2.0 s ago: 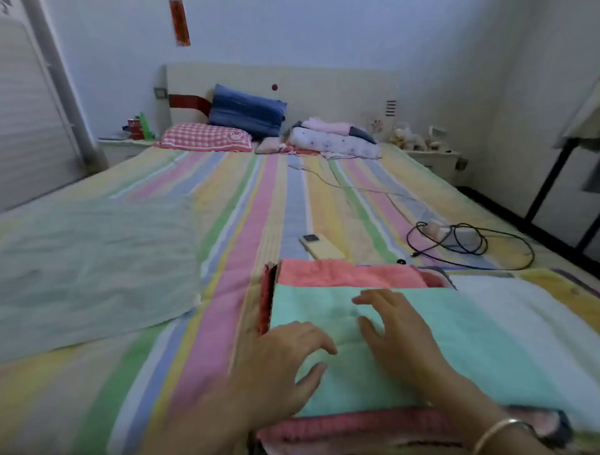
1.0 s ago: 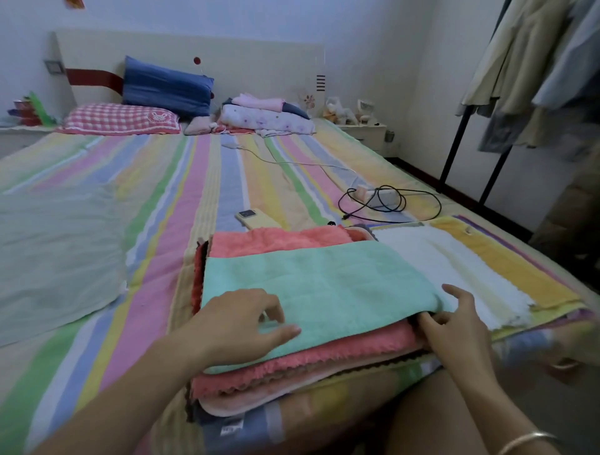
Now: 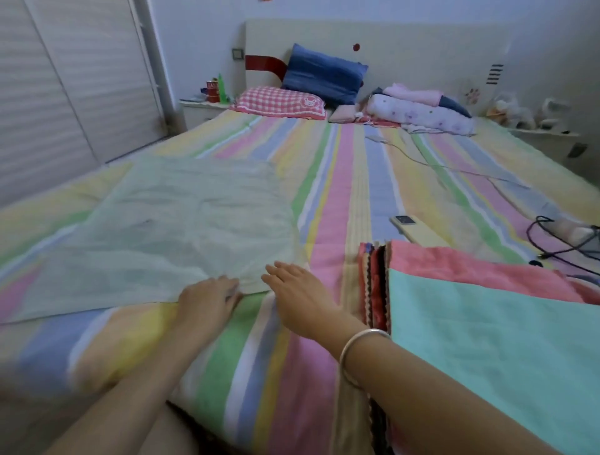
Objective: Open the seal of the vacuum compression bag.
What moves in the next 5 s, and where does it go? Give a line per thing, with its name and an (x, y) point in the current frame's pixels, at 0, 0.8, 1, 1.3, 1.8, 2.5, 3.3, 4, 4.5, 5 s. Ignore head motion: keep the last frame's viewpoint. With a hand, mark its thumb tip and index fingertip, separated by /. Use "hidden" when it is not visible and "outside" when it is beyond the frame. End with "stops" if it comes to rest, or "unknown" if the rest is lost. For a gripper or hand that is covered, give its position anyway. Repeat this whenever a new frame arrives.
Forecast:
translucent vacuum compression bag: (187, 216) (219, 224) (219, 224) (218, 224) (218, 222) (221, 224) (221, 222) (230, 219) (227, 220) (232, 220)
left hand: (240, 289)/(235, 287) (243, 300)/(250, 310) (245, 306)/(251, 315) (248, 309)/(257, 317) (252, 314)/(259, 318) (261, 317)/(264, 322) (249, 312)/(258, 328) (255, 327)/(245, 352) (285, 309)/(301, 320) (288, 327)/(305, 339)
right hand: (280, 293)/(263, 267) (284, 302)/(279, 303) (269, 314)/(275, 312) (263, 317)/(265, 313) (265, 318)/(264, 314) (270, 310)/(272, 317) (256, 313)/(251, 310) (283, 247)/(282, 248) (281, 288)/(268, 280) (322, 242)/(320, 244)

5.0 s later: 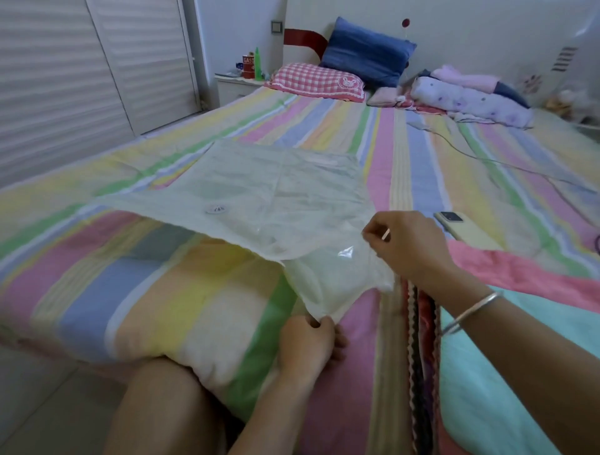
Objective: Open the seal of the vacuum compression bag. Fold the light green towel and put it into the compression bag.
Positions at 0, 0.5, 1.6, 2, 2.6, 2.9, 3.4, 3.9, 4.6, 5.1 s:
light green towel: (548, 371) (548, 371) (548, 371) (548, 371) (548, 371) (548, 371) (548, 371) (548, 371) (548, 371) outside
left hand: (324, 320)/(342, 334) (265, 266)/(260, 276) (209, 232)/(203, 241) (220, 260)/(219, 265) (165, 218)/(166, 237) (168, 247)/(167, 266) (153, 258)/(133, 270) (461, 310)/(437, 312) outside outside
right hand: (369, 233)/(366, 236) (360, 257)/(362, 259) (292, 229)/(301, 230) (244, 266)/(236, 254) (240, 205)/(242, 208) (209, 222)/(208, 221) (201, 229)/(198, 220) (440, 290)/(426, 274) outside outside

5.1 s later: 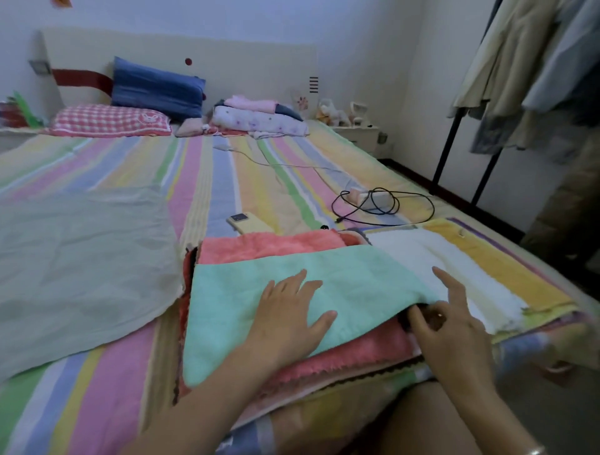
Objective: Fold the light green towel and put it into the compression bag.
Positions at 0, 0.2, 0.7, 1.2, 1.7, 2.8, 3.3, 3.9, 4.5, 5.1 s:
light green towel: (305, 300) (310, 300) (270, 300) (253, 308) (268, 311) (236, 317) (233, 307) (260, 319) (262, 319) (149, 315)
left hand: (333, 310)/(321, 280) (332, 315)/(323, 286) (207, 276)/(229, 297) (207, 312)/(205, 302) (253, 282)/(241, 245) (199, 298)/(184, 277) (196, 266)/(162, 249) (212, 295)/(208, 301) (208, 310)/(199, 310) (36, 328)/(41, 336)
right hand: (409, 307)/(431, 270) (408, 288)/(413, 265) (245, 383)/(236, 344) (274, 313)/(260, 314) (307, 291)/(306, 268) (247, 282)/(257, 270) (225, 294)/(231, 272) (251, 301)/(243, 279) (224, 358)/(247, 313) (127, 348)/(140, 321)

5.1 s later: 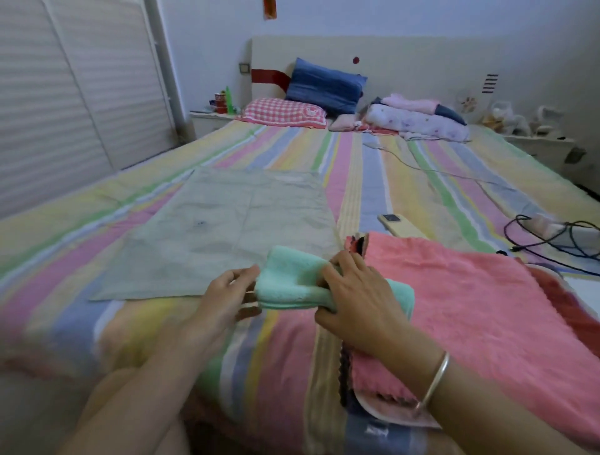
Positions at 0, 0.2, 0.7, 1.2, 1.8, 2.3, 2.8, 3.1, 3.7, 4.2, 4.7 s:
translucent vacuum compression bag: (244, 222) (244, 222) (242, 217) (237, 221) (236, 225) (224, 223) (247, 239) (258, 234) (256, 225) (259, 219) (245, 208)
light green towel: (328, 286) (274, 244) (222, 202) (179, 217) (137, 265) (172, 245) (145, 208) (168, 188) (179, 175) (180, 168) (182, 168)
left hand: (258, 268)/(259, 274) (224, 288)/(218, 273) (211, 294)/(215, 290) (193, 306)/(197, 298) (210, 254)/(211, 259) (208, 225)/(209, 227) (129, 213)/(132, 214) (161, 207)/(156, 209) (170, 191)/(165, 200) (175, 186)/(181, 182) (172, 192)/(176, 191)
right hand: (321, 309)/(328, 290) (295, 278)/(299, 266) (264, 251)/(269, 238) (256, 263)/(264, 249) (246, 321)/(257, 310) (223, 267)/(229, 253) (204, 259)/(209, 240) (225, 232)/(221, 213) (220, 211)/(216, 191) (211, 190)/(212, 185) (203, 177)/(206, 172)

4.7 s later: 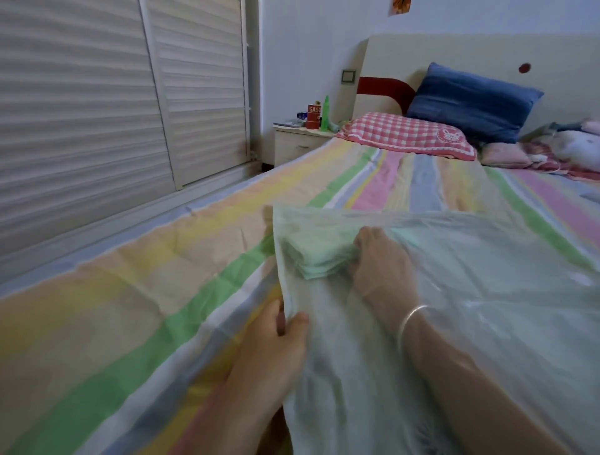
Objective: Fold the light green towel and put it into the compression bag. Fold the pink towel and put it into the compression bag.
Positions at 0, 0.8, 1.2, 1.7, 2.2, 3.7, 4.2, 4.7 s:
translucent vacuum compression bag: (445, 342) (441, 335) (448, 340) (503, 392) (472, 374) outside outside outside
light green towel: (347, 249) (327, 231) (333, 228) (367, 274) (341, 264) (327, 238) stops
left hand: (300, 306)/(312, 303) (293, 306)/(299, 279) (288, 308)/(295, 283) (333, 318)/(315, 273) (303, 328)/(298, 282) unknown
right hand: (353, 253)/(359, 241) (311, 243)/(312, 240) (312, 264)/(317, 245) (341, 317)/(337, 298) (319, 309)/(313, 295) unknown

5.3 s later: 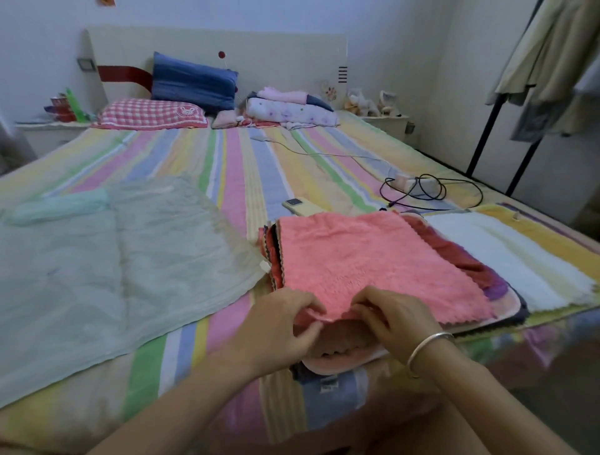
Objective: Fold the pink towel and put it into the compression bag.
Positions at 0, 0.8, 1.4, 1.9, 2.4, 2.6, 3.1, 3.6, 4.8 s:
pink towel: (375, 263) (358, 253) (350, 304) (353, 293) (357, 293) (357, 290) (347, 287) (314, 280) (336, 287)
left hand: (324, 320)/(324, 310) (286, 226)/(296, 227) (290, 262)/(274, 282) (287, 240)/(276, 256) (283, 239)/(279, 229) (347, 253)/(353, 244) (372, 265)/(380, 255) (293, 257)/(296, 264) (335, 287)/(335, 261)
right hand: (355, 305)/(353, 307) (455, 255)/(452, 247) (435, 278)/(441, 294) (431, 245)/(437, 256) (450, 251)/(462, 257) (423, 303)/(421, 331) (415, 267)/(434, 266) (300, 303)/(298, 295) (347, 258)/(338, 242)

